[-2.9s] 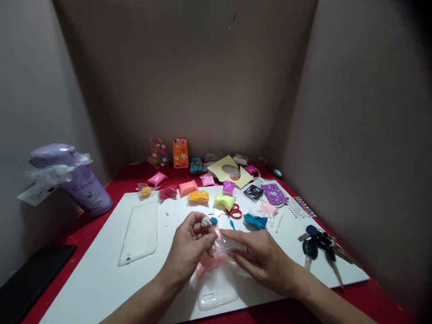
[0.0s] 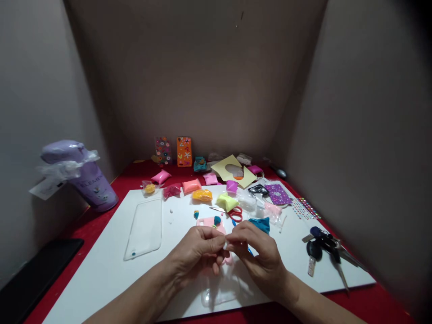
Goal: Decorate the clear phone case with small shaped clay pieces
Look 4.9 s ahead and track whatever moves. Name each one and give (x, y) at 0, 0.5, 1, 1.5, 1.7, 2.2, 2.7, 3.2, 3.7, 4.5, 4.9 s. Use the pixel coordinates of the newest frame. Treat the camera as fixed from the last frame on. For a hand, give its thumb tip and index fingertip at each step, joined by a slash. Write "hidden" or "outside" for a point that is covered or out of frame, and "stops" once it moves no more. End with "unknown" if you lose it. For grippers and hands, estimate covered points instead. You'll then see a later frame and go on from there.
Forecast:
left hand: (230, 236)/(228, 250) (232, 245)/(225, 248) (228, 229)/(225, 250) (229, 232)/(223, 248) (229, 230)/(224, 249) (219, 220)/(218, 243) (215, 223)/(211, 225) (226, 230)/(227, 239) (228, 233)/(226, 240) (228, 234)/(228, 236) (228, 234)/(229, 240)
right hand: (233, 244)/(228, 243) (229, 247)/(228, 249) (230, 244)/(228, 233) (233, 243)/(226, 231) (231, 242)/(227, 245) (233, 243)/(230, 246) (231, 243)/(228, 245) (232, 240)/(229, 243) stops

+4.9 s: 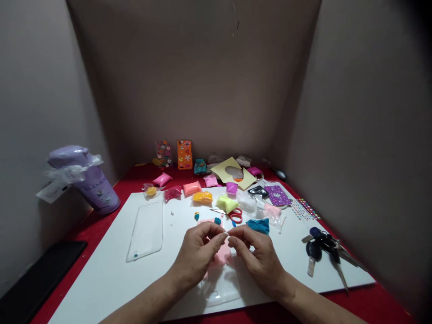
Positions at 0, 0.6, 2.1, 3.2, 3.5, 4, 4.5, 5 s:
left hand: (228, 234)/(228, 241) (230, 238)/(228, 229) (231, 238)/(229, 247) (231, 243)/(230, 240) (230, 237)/(229, 240) (229, 235)/(225, 247) (225, 228)/(225, 238) (226, 229)/(223, 245)
right hand: (232, 238)/(229, 242) (232, 239)/(230, 248) (234, 237)/(227, 231) (231, 238)/(231, 249) (230, 238)/(226, 243) (232, 238)/(231, 249) (233, 237)/(232, 248) (233, 241)/(229, 238)

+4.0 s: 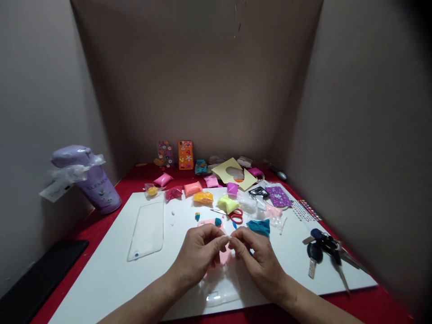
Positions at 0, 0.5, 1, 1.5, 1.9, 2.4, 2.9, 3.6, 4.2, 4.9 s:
left hand: (229, 235)/(225, 247) (225, 228)/(226, 238) (226, 229)/(224, 245) (229, 233)/(225, 242) (234, 240)/(227, 247) (233, 235)/(227, 248) (230, 232)/(227, 251) (228, 229)/(227, 250) (230, 233)/(224, 245) (230, 232)/(225, 245)
right hand: (232, 238)/(231, 249) (233, 238)/(233, 249) (233, 242)/(230, 238) (233, 243)/(229, 234) (233, 244)/(227, 237) (234, 242)/(229, 242) (235, 239)/(231, 241) (235, 233)/(230, 238) (236, 233)/(230, 235) (232, 234)/(232, 244)

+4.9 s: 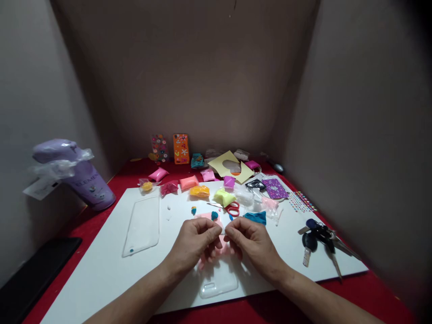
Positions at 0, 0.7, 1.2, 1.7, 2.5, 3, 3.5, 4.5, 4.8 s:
left hand: (225, 225)/(221, 239) (224, 223)/(217, 237) (222, 222)/(216, 235) (225, 226)/(222, 224) (225, 232)/(220, 243) (225, 234)/(220, 244) (226, 235)/(220, 245) (225, 240)/(222, 233) (226, 239)/(221, 224)
right hand: (227, 227)/(228, 237) (227, 223)/(226, 239) (228, 223)/(226, 237) (226, 227)/(227, 240) (225, 237)/(227, 238) (228, 235)/(227, 233) (227, 240)/(226, 232) (227, 231)/(225, 237) (225, 231)/(226, 241)

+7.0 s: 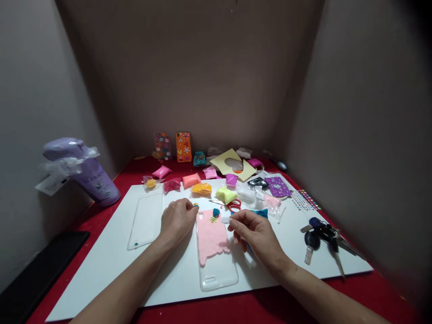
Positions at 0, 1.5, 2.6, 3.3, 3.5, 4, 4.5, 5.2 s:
small teal and yellow clay piece: (196, 206) (224, 216) (226, 219) (226, 219) stops
left hand: (197, 207)/(193, 215) (225, 221)/(224, 227) (229, 222)/(227, 230) (227, 221)/(226, 234) (226, 221)/(225, 234) (223, 224)/(223, 222) (228, 229)/(225, 219) (227, 227)/(222, 215)

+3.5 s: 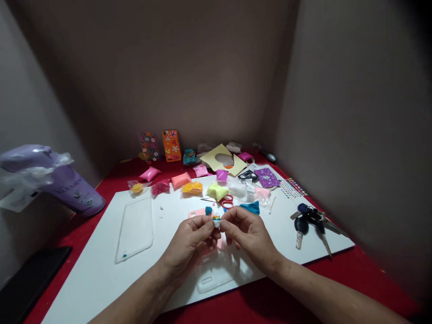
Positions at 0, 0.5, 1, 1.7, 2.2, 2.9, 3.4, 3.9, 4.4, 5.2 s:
left hand: (218, 219)/(217, 233) (215, 223)/(215, 220) (220, 227)/(217, 217) (219, 225)/(214, 213) (220, 226)/(216, 218) (219, 226)/(213, 212) (220, 225)/(218, 218) (218, 225)/(214, 213) (219, 224)/(216, 216) (219, 225)/(214, 211)

